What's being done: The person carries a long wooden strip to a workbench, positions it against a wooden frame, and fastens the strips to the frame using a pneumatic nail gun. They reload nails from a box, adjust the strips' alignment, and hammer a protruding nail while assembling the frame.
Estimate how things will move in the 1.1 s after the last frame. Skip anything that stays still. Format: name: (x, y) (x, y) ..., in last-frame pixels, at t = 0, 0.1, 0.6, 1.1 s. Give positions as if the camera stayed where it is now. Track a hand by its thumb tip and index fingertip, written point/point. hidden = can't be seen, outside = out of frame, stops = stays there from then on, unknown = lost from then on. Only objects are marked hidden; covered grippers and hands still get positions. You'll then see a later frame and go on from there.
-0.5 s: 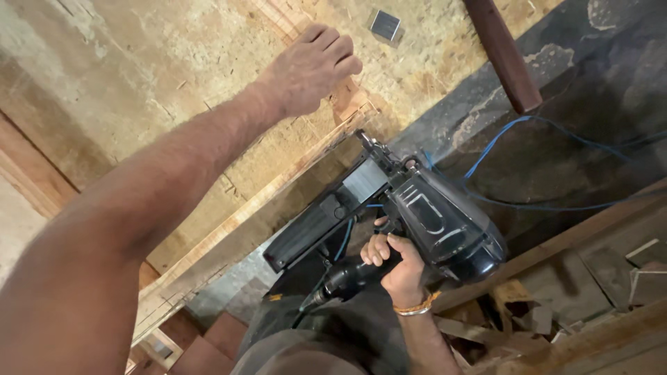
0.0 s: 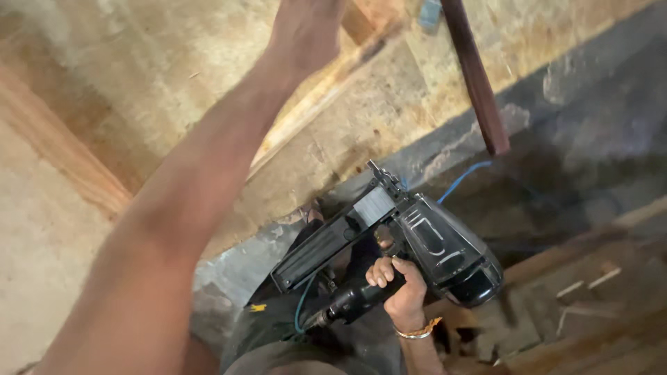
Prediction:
black pneumatic nail gun: (401, 240) (402, 232) (319, 243) (254, 311)
light wooden frame: (279, 133) (276, 135) (277, 139) (248, 173)
left hand: (335, 10)/(338, 4) (278, 78)/(296, 51) (156, 229)/(153, 210) (176, 250)/(202, 234)
right hand: (398, 261)/(384, 246) (404, 252)/(389, 237) (327, 269)/(310, 256) (254, 336)/(245, 317)

